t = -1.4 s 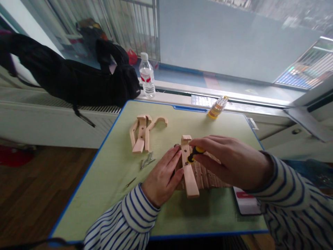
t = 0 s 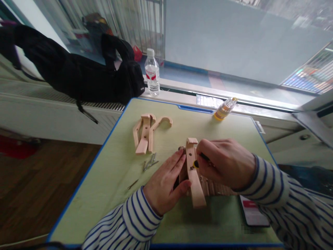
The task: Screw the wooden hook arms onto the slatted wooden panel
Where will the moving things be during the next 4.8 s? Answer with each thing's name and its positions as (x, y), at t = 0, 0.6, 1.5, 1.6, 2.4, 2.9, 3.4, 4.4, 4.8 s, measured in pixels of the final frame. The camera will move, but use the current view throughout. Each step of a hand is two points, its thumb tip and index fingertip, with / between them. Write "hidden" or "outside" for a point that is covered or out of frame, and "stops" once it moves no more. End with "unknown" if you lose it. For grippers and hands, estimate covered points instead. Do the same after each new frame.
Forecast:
left hand: (190, 185)/(187, 156) (190, 185)/(187, 155) (190, 185)/(187, 156) (191, 185)/(187, 156) (194, 193)/(187, 155) stops
right hand: (200, 160)/(202, 161) (201, 161)/(205, 165) (204, 162)/(199, 156) (202, 162)/(198, 158) (200, 160)/(203, 163) (200, 162)/(206, 167) (204, 163)/(208, 165) (201, 161)/(205, 164) (204, 166)/(202, 163)

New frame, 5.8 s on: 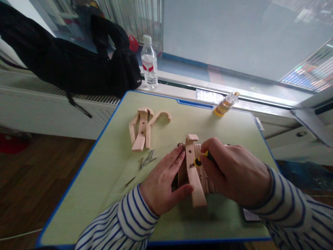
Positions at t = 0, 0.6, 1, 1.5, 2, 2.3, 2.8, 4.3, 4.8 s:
yellow and black screwdriver: (202, 157) (207, 159) (206, 158) (211, 159) (206, 158) (200, 158) (197, 157) (197, 162) (197, 164)
metal screw: (191, 165) (191, 166) (191, 165) (191, 166) (190, 165) (187, 164) (185, 160) (191, 168) (190, 168)
right hand: (203, 159)/(203, 157) (205, 167)/(206, 161) (205, 166)/(205, 161) (205, 160)/(211, 158) (205, 162)/(200, 150) (204, 162)/(200, 159) (199, 159)/(196, 158) (199, 161)/(202, 160) (199, 160)/(203, 159)

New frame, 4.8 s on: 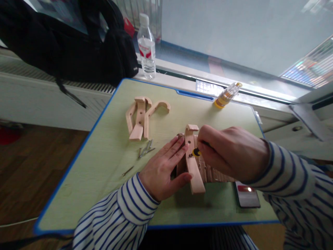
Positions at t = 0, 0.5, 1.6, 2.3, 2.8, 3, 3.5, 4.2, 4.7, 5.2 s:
yellow and black screwdriver: (197, 151) (200, 149) (202, 148) (201, 144) (199, 147) (200, 148) (203, 147) (198, 149) (200, 150) (201, 149)
left hand: (192, 179)/(189, 146) (193, 180)/(189, 146) (193, 179)/(188, 145) (192, 178)/(188, 145) (191, 179)/(189, 146) (192, 179)/(189, 147) (193, 167)/(192, 146) (197, 157)/(196, 149) (184, 172)/(195, 147) (185, 185)/(188, 147)
right hand: (200, 148)/(203, 147) (199, 150)/(201, 149) (202, 146)/(206, 147) (203, 148)/(203, 146) (203, 150)/(202, 148) (200, 152)/(203, 148) (201, 145)/(207, 142) (200, 153)/(190, 147) (200, 155)/(193, 149) (202, 153)/(192, 146)

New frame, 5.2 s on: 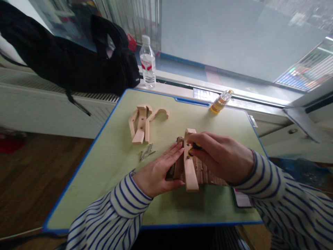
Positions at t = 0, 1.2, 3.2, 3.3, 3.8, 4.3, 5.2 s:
right hand: (194, 150)/(187, 145) (199, 151)/(193, 146) (192, 149)/(196, 151) (192, 146)/(196, 150) (191, 151)/(197, 151) (196, 152)/(193, 148) (190, 144)/(195, 146)

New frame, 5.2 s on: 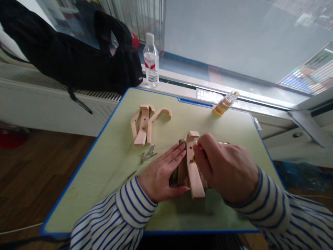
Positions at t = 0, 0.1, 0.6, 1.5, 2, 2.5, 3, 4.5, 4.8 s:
yellow and black screwdriver: (198, 151) (197, 155) (204, 153) (205, 153) (205, 152) (205, 154) (206, 152) (203, 152) (203, 150)
right hand: (196, 150)/(201, 151) (196, 151)/(200, 151) (206, 160)/(200, 152) (201, 155)/(207, 155) (202, 155)/(203, 152) (212, 161)/(199, 151) (209, 159)/(205, 152) (206, 160)/(199, 151) (205, 155)/(204, 151)

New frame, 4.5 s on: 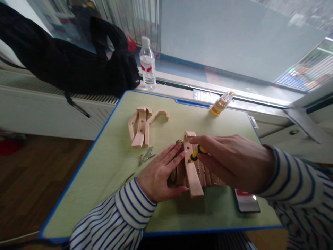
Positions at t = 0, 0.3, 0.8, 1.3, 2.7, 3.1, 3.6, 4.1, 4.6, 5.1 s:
yellow and black screwdriver: (198, 151) (198, 149) (198, 151) (199, 149) (202, 145) (202, 146) (203, 147) (205, 148) stops
metal screw: (189, 161) (189, 162) (189, 162) (190, 163) (189, 151) (188, 152) (190, 152) (191, 154) (191, 155) (195, 160)
right hand: (200, 158)/(194, 150) (200, 154)/(199, 150) (197, 157)/(197, 151) (195, 153)/(202, 152) (201, 148)/(204, 151) (199, 150)/(205, 155) (202, 150)/(203, 152) (203, 152)/(201, 148) (205, 152)/(205, 153) (206, 150)/(205, 147)

